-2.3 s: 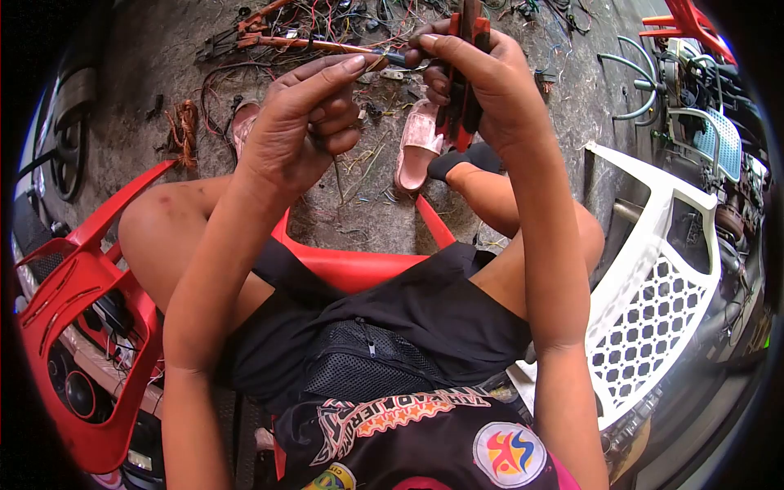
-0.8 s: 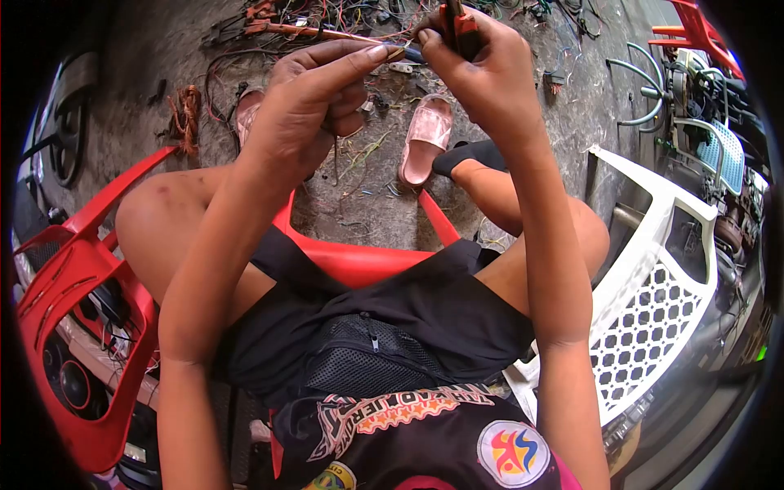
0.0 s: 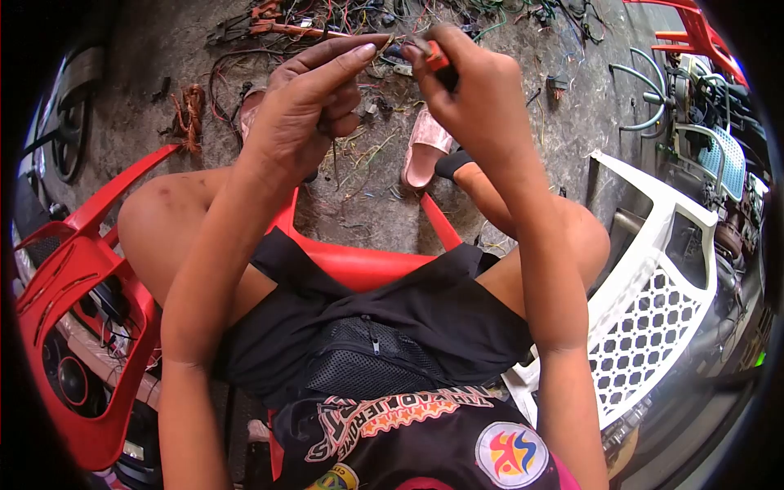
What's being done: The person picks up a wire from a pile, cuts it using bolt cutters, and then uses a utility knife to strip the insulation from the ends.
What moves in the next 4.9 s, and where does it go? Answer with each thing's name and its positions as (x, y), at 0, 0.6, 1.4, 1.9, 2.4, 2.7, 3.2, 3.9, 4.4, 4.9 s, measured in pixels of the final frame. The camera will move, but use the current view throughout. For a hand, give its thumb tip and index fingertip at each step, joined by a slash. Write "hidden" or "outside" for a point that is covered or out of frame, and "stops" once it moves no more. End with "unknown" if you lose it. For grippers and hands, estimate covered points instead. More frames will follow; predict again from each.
red and black utility knife: (439, 61) (421, 71) (466, 53) (449, 190) (368, 287) (363, 281) (360, 271) (360, 272) stops
thin green wire: (381, 51) (383, 62) (371, 60) (351, 223) (343, 283) (346, 279) (346, 309) stops
left hand: (367, 51)/(382, 39) (376, 63)/(385, 49) (356, 58)/(373, 53) (343, 223)/(340, 224) (340, 284)/(346, 293) (340, 277)/(347, 286) stops
right hand: (413, 55)/(431, 47) (413, 75)/(426, 71) (433, 39)/(468, 55) (438, 203)/(440, 179) (383, 294)/(383, 286) (377, 288)/(374, 276) (375, 279)/(376, 268) (375, 280)/(374, 268) stops

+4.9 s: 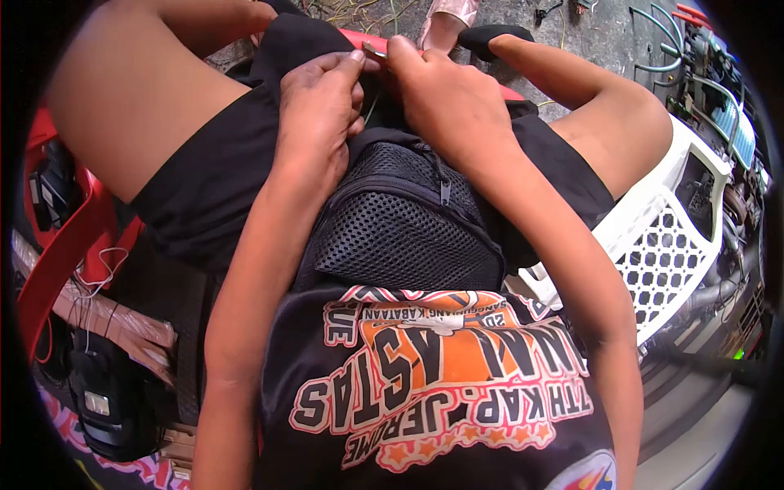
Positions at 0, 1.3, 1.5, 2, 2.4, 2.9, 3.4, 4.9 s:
red and black utility knife: (388, 61) (396, 66) (390, 65) (385, 62) (381, 58) (376, 56) stops

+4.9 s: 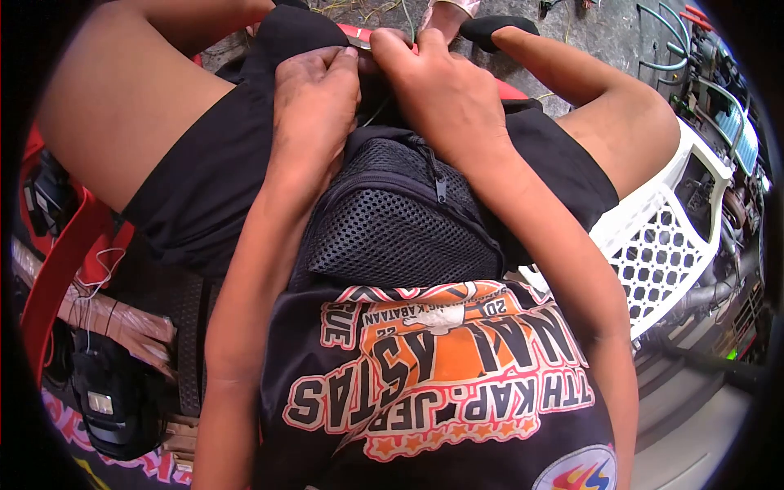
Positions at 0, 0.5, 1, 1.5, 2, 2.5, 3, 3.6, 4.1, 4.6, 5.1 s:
red and black utility knife: (372, 51) (373, 49) (449, 11) hidden outside (423, 60) (402, 56) (405, 64) (398, 59) (399, 57) (415, 63)
thin green wire: (371, 118) (376, 114) (391, 104) outside outside (378, 85) (375, 90) (338, 79) stops
left hand: (355, 45)/(373, 66) (359, 45)/(374, 66) (364, 46)/(386, 64) outside outside (355, 50)/(353, 67) stops
right hand: (402, 64)/(399, 44) (402, 59)/(402, 43) (440, 11)/(444, 9) unknown

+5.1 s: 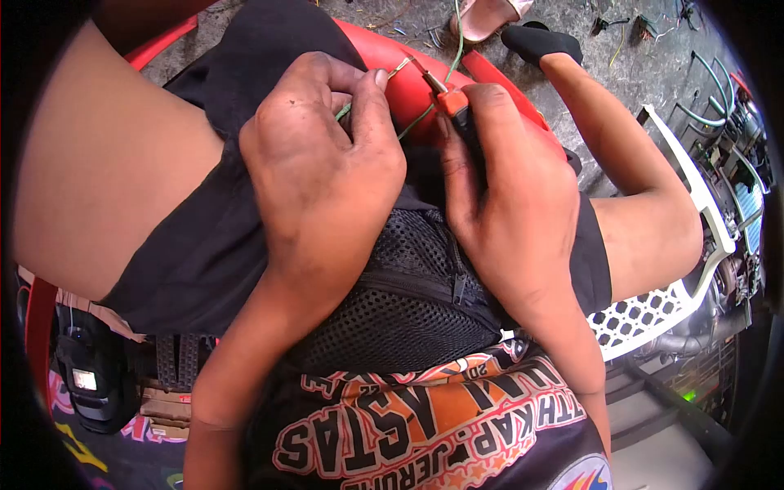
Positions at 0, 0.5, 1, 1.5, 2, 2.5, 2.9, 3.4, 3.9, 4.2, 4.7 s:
red and black utility knife: (456, 110) (557, 93) hidden hidden hidden hidden hidden hidden hidden hidden hidden
thin green wire: (345, 110) (444, 132) hidden hidden hidden hidden hidden hidden hidden hidden hidden
left hand: (374, 71)/(365, 91) (438, 44)/(440, 64) unknown
right hand: (447, 136)/(466, 114) (504, 77)/(511, 60) unknown

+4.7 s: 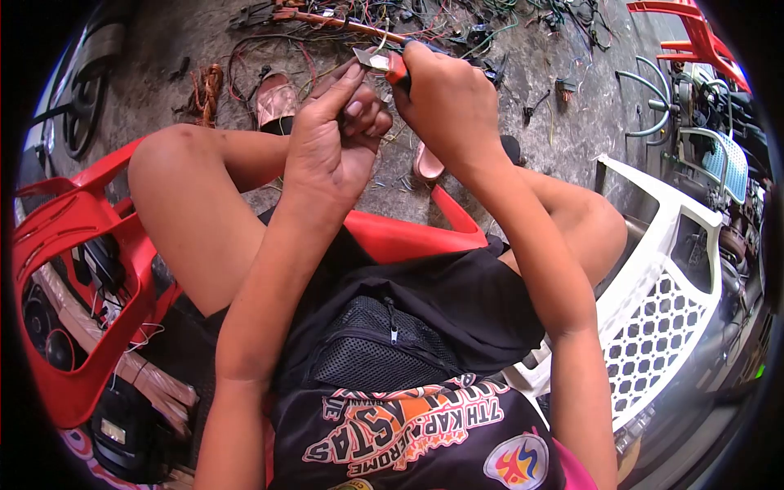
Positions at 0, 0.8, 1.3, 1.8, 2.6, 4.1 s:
red and black utility knife: (397, 69) (400, 75) (390, 72) (393, 64) (467, 78) (402, 67)
thin green wire: (369, 64) (370, 60) (364, 59) (365, 53) (378, 48) (372, 51)
left hand: (352, 66)/(370, 58) (355, 63)/(363, 61) (346, 63)/(339, 74) (353, 56)/(332, 83) (350, 57)/(365, 48) (349, 64)/(361, 57)
right hand: (401, 66)/(422, 70) (399, 79)/(420, 78) (400, 70)/(411, 70) (410, 53)/(415, 60) (438, 32)/(424, 44) (405, 58)/(419, 62)

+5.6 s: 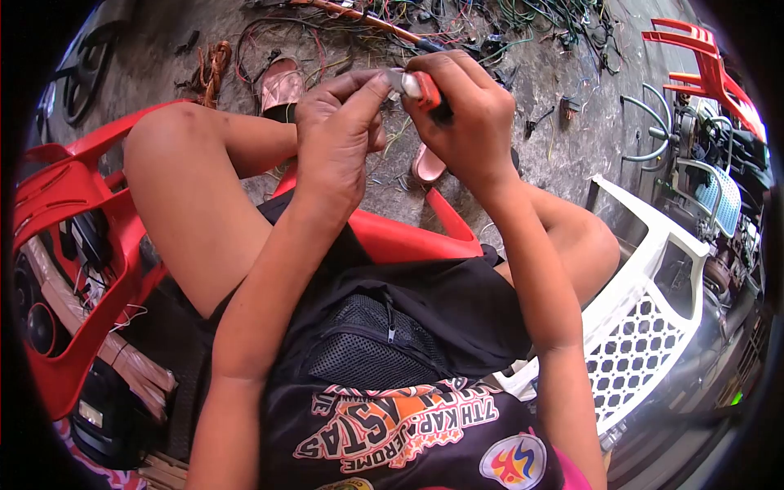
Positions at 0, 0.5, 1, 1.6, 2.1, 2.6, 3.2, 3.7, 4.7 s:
red and black utility knife: (428, 93) (462, 103) (480, 85) (420, 81) (413, 76) (515, 64) (487, 76) (423, 96) (473, 99)
thin green wire: (394, 71) (406, 65) (423, 66) (391, 58) (385, 61) (404, 70) (405, 64) (392, 75) (421, 70)
left hand: (386, 72)/(392, 70) (384, 66)/(393, 61) (400, 79)/(410, 74) (373, 62)/(382, 67) (374, 62)/(356, 84) (360, 77)/(369, 75) (387, 72)/(386, 63) (383, 76)/(390, 76) (401, 81)/(410, 68)
right hand: (415, 84)/(418, 62) (449, 52)/(439, 59) (454, 49)/(450, 60) (410, 79)/(435, 85) (429, 73)/(437, 78) (509, 65)/(515, 72) (442, 70)/(448, 58) (409, 94)/(407, 63) (457, 50)/(450, 56)

